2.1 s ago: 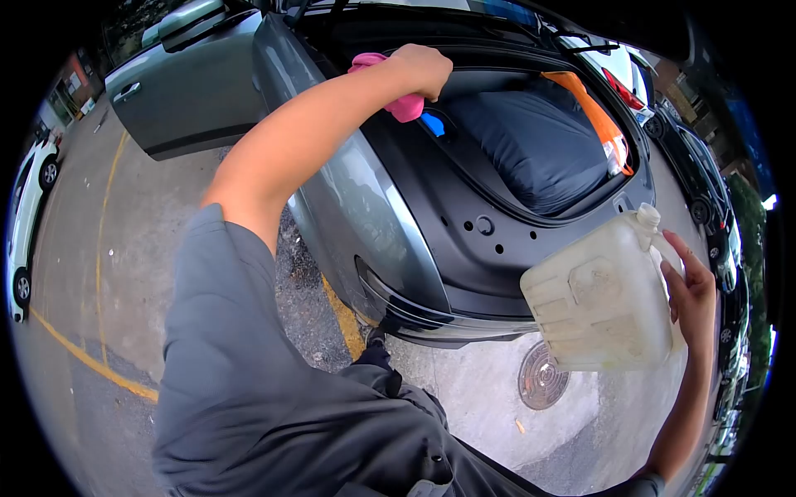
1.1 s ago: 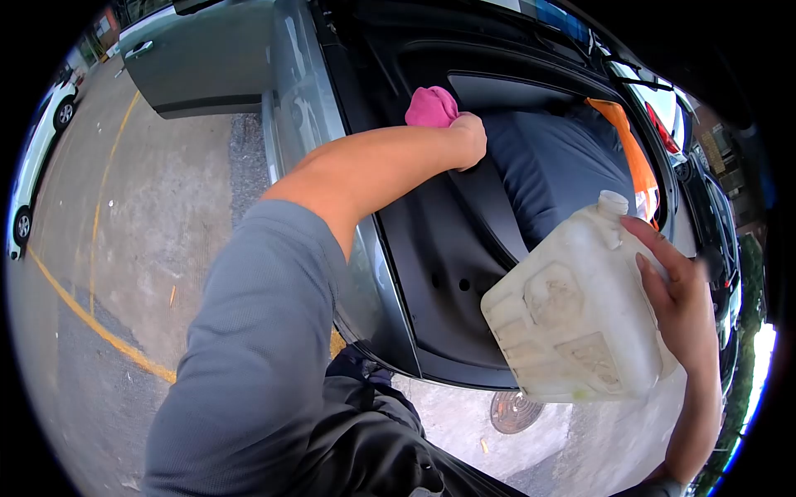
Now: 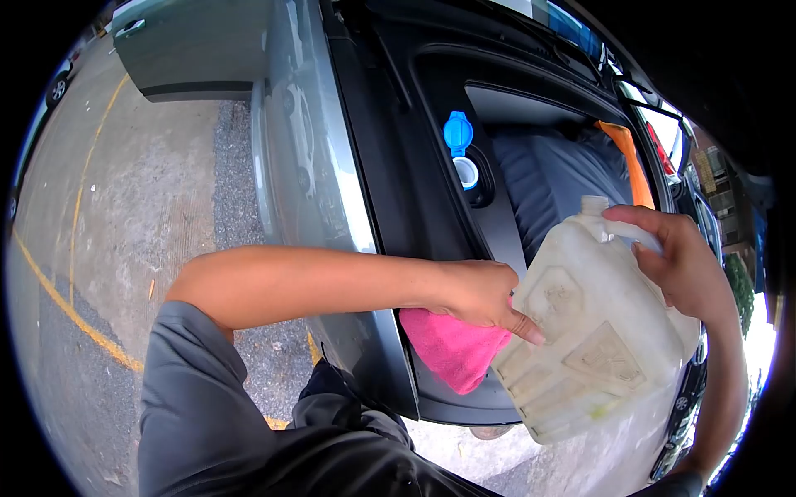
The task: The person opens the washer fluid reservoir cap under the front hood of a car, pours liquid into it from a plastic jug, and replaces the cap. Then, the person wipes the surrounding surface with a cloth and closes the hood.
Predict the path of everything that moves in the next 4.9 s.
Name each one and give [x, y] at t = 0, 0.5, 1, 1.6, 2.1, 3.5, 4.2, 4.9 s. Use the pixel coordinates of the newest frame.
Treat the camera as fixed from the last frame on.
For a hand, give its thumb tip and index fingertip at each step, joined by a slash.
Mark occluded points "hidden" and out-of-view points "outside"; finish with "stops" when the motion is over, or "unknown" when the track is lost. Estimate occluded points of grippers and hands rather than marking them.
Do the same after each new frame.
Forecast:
white plastic jug: [592, 326] [595, 316] [587, 301] [587, 296] [588, 293] [579, 296] stops
left hand: [532, 342]/[510, 317] [551, 306]/[547, 297] [547, 295]/[543, 286] [544, 289]/[537, 282] [545, 285]/[534, 284] [545, 282]/[537, 285] [542, 280]/[529, 292] [538, 282]/[525, 295]
right hand: [643, 255]/[617, 224] [629, 226]/[599, 201] [609, 205]/[578, 185] [597, 193]/[561, 178] [597, 192]/[560, 178] [592, 195]/[560, 181] [586, 195]/[557, 183] [585, 196]/[552, 184]

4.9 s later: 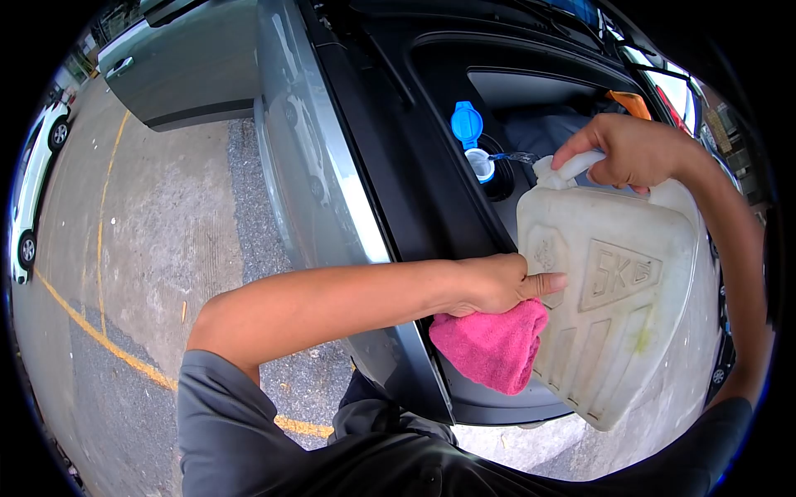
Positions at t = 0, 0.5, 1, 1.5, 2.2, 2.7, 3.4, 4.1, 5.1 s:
right hand: [606, 180]/[570, 170] [607, 180]/[572, 169] [606, 182]/[570, 172] [603, 182]/[568, 170] [600, 182]/[567, 170] [598, 181]/[565, 171] [592, 181]/[560, 169] [590, 176]/[557, 169] [583, 178]/[553, 170]

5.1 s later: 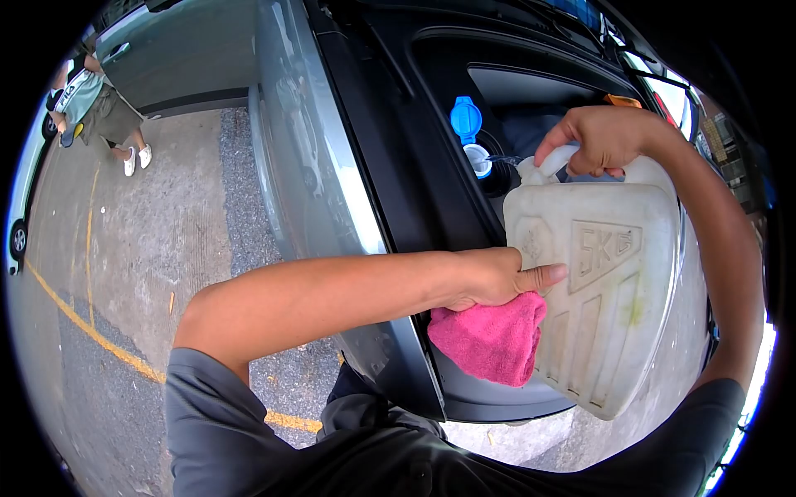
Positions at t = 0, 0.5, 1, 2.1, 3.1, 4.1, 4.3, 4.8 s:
left hand: [568, 269]/[543, 291] [568, 268]/[541, 292] [567, 267]/[540, 291] [567, 263]/[540, 288] [572, 261]/[546, 291] [571, 253]/[546, 286] stops
right hand: [582, 177]/[552, 168] [582, 175]/[553, 166] [582, 174]/[550, 165] [576, 172]/[550, 162] [574, 174]/[554, 162] [566, 172]/[554, 160] stops

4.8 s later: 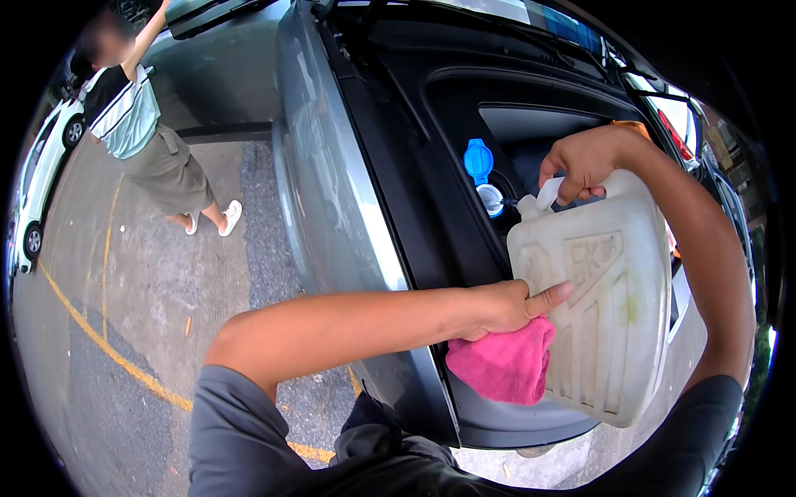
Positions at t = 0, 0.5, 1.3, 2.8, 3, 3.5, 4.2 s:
white plastic jug: [592, 296] [593, 294] [592, 291] [594, 281] stops
left hand: [574, 282]/[552, 319] [572, 283]/[549, 316] [573, 277]/[551, 324] [571, 272]/[551, 319] stops
right hand: [569, 206]/[553, 195] [569, 205]/[554, 195] [566, 205]/[552, 197] [557, 201]/[541, 193] [556, 199]/[539, 192] [556, 199]/[539, 192] [549, 198]/[534, 194]

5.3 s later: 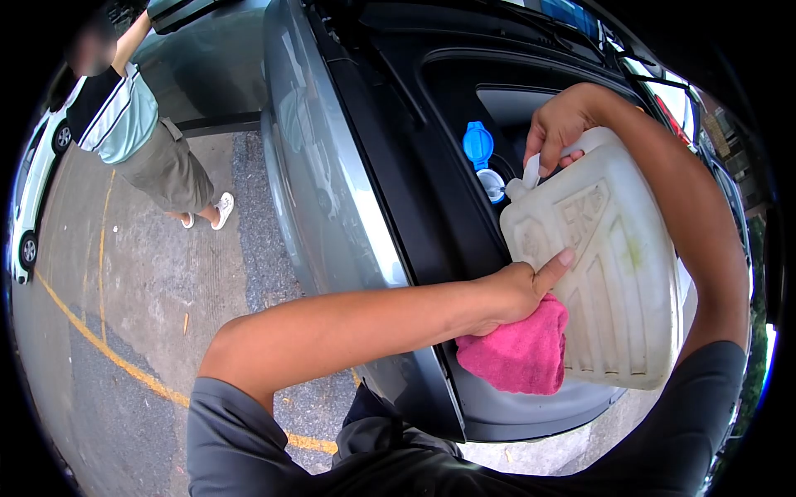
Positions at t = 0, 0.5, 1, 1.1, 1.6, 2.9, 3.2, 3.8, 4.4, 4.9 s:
white plastic jug: [597, 257] [597, 254] [596, 248] [596, 248] [596, 251] [598, 246] [598, 245] [595, 245] [595, 244] [589, 237]
pink cloth: [516, 350] [517, 351] [519, 348] [518, 349] [517, 350] [523, 346] [525, 343] [525, 345] [529, 349] [532, 349]
left hand: [571, 247]/[555, 301] [571, 245]/[556, 299] [572, 238]/[560, 302] [573, 239]/[560, 304] [572, 241]/[558, 303] [568, 239]/[551, 303] [568, 235]/[550, 300] stops
right hand: [548, 178]/[536, 176] [545, 177]/[532, 175] [543, 175]/[530, 175] [543, 175]/[530, 175] [542, 177]/[528, 177] [538, 173]/[527, 172] [539, 171]/[526, 172] [536, 171]/[525, 173] [534, 170]/[525, 173] [524, 178]/[516, 181]

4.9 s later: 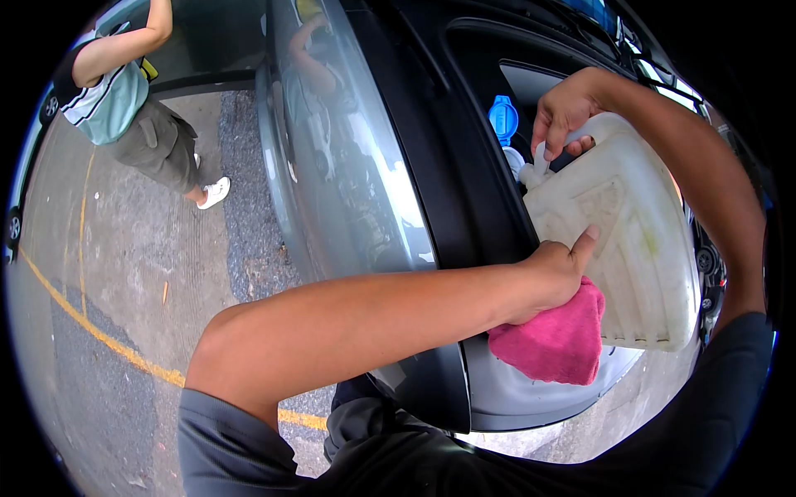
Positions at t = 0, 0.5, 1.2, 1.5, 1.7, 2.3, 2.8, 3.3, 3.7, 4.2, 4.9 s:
white plastic jug: [614, 231] [614, 224] [615, 217] [614, 212] [614, 211] [614, 208] [619, 235] [687, 332] [652, 465] [581, 486] [560, 481]
pink cloth: [552, 338] [549, 336] [551, 339] [550, 336] [550, 335] [552, 339] [546, 338] [539, 303] [451, 127] [467, 168] [459, 207]
blue reservoir cap: [502, 118] [502, 118] [502, 118] [502, 118] [502, 118] [502, 118] [502, 118] [502, 118] [501, 133] [519, 179] [516, 180]
left hand: [595, 224]/[578, 286] [598, 222]/[576, 273] [604, 229]/[578, 277] [604, 228]/[577, 275] [604, 229]/[580, 277] [610, 231]/[584, 275] [606, 248]/[573, 285] [623, 271]/[588, 259] [491, 112]/[473, 93] [516, 169]/[517, 161] [503, 198]/[493, 188]
right hand: [554, 162]/[542, 164] [551, 150]/[539, 150] [540, 152]/[532, 152] [540, 152]/[533, 153] [539, 151]/[531, 152] [538, 151]/[530, 153] [566, 159]/[551, 157] [721, 241]/[701, 204] [696, 453]/[707, 428] outside/[626, 494] [589, 496]/[597, 484]

